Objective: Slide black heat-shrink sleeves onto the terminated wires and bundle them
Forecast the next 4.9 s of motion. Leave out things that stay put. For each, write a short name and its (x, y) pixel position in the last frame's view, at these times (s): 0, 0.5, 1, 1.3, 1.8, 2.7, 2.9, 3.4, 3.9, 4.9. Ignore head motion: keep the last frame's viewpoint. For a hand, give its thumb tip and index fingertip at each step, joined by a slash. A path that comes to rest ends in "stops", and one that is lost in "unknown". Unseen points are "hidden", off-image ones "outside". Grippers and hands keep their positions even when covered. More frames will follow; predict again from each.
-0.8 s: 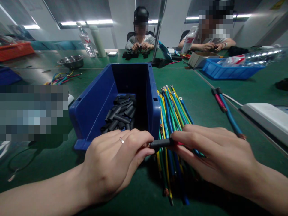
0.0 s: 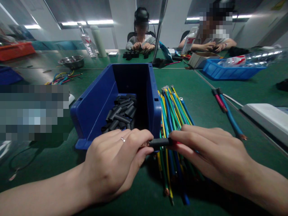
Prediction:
red wire with ring terminal: (178, 143) (181, 142) (180, 144) (182, 146) (208, 126) (207, 115) (205, 114) (202, 109) (213, 105) (223, 99)
black heat-shrink sleeve: (160, 143) (160, 143) (161, 144) (159, 144) (190, 119) (198, 106) (197, 106) (196, 100) (204, 96) (209, 94)
bunch of sleeved red and blue wires: (225, 109) (225, 109) (225, 109) (225, 109) (225, 109) (225, 109) (225, 109) (225, 109) (225, 109) (237, 100)
left hand: (148, 147)/(151, 140) (149, 150)/(151, 142) (151, 150)/(153, 143) (149, 150)/(153, 142) (150, 151)/(149, 141) (153, 152)/(147, 146) (151, 154)/(147, 148) (151, 152)/(148, 148) (152, 151)/(147, 149) (153, 155)/(147, 150)
right hand: (179, 143)/(170, 144) (178, 144)/(169, 140) (177, 145)/(166, 141) (177, 144)/(164, 139) (194, 122)/(189, 119) (200, 110)/(207, 117) (200, 118)/(207, 125) (199, 110)/(197, 108) (213, 103)/(204, 103) (219, 101)/(217, 95)

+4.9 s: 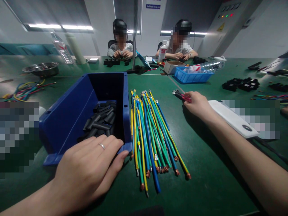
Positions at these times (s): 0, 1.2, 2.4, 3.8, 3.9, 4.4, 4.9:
red wire with ring terminal: (186, 100) (180, 102) stops
blue wire with ring terminal: (163, 116) (163, 116) (163, 111) (149, 138) (149, 138) (149, 138) (143, 142)
bunch of sleeved red and blue wires: (189, 100) (177, 109) stops
left hand: (124, 155)/(122, 152) (127, 154)/(115, 148) (126, 154)/(120, 146) (122, 154)/(123, 152) (122, 155)/(123, 152) (125, 155)/(122, 148) (125, 155)/(124, 149)
right hand: (185, 101)/(184, 96) (163, 110)/(157, 105) (166, 112)/(167, 112) (150, 137)/(150, 137) (151, 138)/(151, 138) (149, 139)/(149, 139) (146, 144)/(145, 145)

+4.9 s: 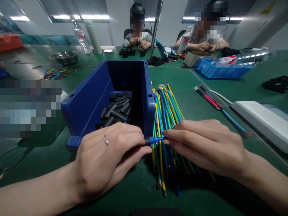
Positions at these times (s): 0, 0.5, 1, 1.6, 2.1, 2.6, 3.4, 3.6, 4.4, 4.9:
blue wire with ring terminal: (167, 139) (166, 140) (161, 141) (169, 131) (170, 133) (170, 134) (170, 138) (170, 138) (171, 136) (171, 136)
black heat-shrink sleeve: (147, 141) (148, 142) (149, 143) (152, 135) (154, 136) (155, 137) (156, 139) (156, 140) (159, 138) (159, 137)
left hand: (146, 149)/(145, 143) (145, 151)/(146, 143) (149, 148)/(150, 141) (138, 143)/(141, 127) (140, 143)/(144, 133) (141, 144)/(145, 135) (141, 146)/(148, 136) (141, 146)/(147, 137) (143, 146)/(149, 138) (142, 148)/(146, 139)
right hand: (169, 141)/(168, 142) (177, 142)/(172, 142) (171, 145)/(164, 140) (175, 132)/(170, 132) (175, 134)/(169, 133) (175, 135)/(170, 134) (171, 140)/(162, 133) (171, 141)/(162, 133) (171, 138)/(163, 132) (173, 139)/(165, 131)

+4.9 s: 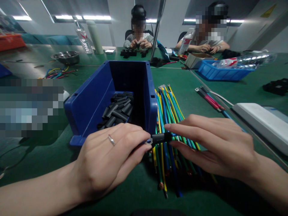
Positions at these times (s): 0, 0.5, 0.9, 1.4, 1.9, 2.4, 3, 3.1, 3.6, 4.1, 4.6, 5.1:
right hand: (175, 140)/(167, 131) (170, 139)/(163, 129) (171, 140)/(163, 130) (175, 138)/(169, 135) (171, 140)/(166, 131) (172, 141)/(164, 129) (178, 130)/(174, 132) (178, 130)/(175, 132) (177, 129)/(175, 132) (178, 130)/(173, 133) (177, 132)/(173, 132) (172, 139)/(168, 128)

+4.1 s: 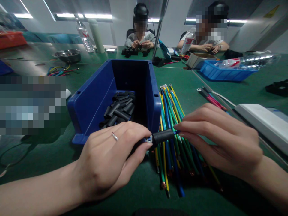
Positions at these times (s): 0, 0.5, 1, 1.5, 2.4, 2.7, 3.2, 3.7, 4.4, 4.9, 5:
blue wire with ring terminal: (176, 131) (177, 132) (178, 132) (177, 137) (177, 138) (177, 139) (176, 139) (176, 135) (176, 129) stops
right hand: (182, 130)/(176, 133) (180, 132)/(177, 132) (175, 139)/(172, 128) (173, 140)/(167, 134) (173, 141)/(165, 131) (172, 140)/(161, 131) (175, 140)/(162, 134) (181, 134)/(170, 132) (182, 130)/(173, 129) (181, 131)/(168, 129) (182, 130)/(168, 129)

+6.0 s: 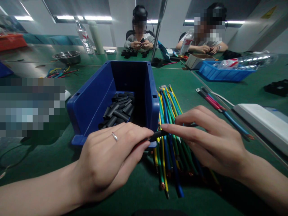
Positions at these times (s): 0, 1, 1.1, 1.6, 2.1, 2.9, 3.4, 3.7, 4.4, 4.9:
blue wire with ring terminal: (171, 130) (171, 131) (171, 131) (171, 131) (172, 130) (191, 114) (199, 98) (196, 106) (200, 101) (206, 100)
black heat-shrink sleeve: (158, 135) (158, 135) (158, 135) (158, 135) (157, 135) (175, 114) (192, 93) (191, 100) (192, 94) (200, 95)
bunch of sleeved red and blue wires: (222, 109) (222, 109) (222, 109) (222, 109) (222, 109) (222, 109) (222, 109) (222, 109) (222, 109) (245, 100)
left hand: (143, 143)/(153, 135) (142, 144)/(150, 136) (142, 144)/(150, 136) (143, 143)/(150, 136) (143, 143)/(150, 136) (149, 147)/(149, 140) (151, 149)/(148, 142) (149, 150)/(147, 143) (151, 150)/(149, 142) (152, 151)/(149, 142)
right hand: (184, 130)/(163, 128) (183, 129)/(162, 129) (180, 131)/(165, 128) (182, 131)/(167, 132) (180, 131)/(167, 131) (192, 119)/(192, 114) (200, 99)/(199, 97) (196, 107)/(194, 105) (207, 102)/(208, 105) (207, 100)/(221, 98)

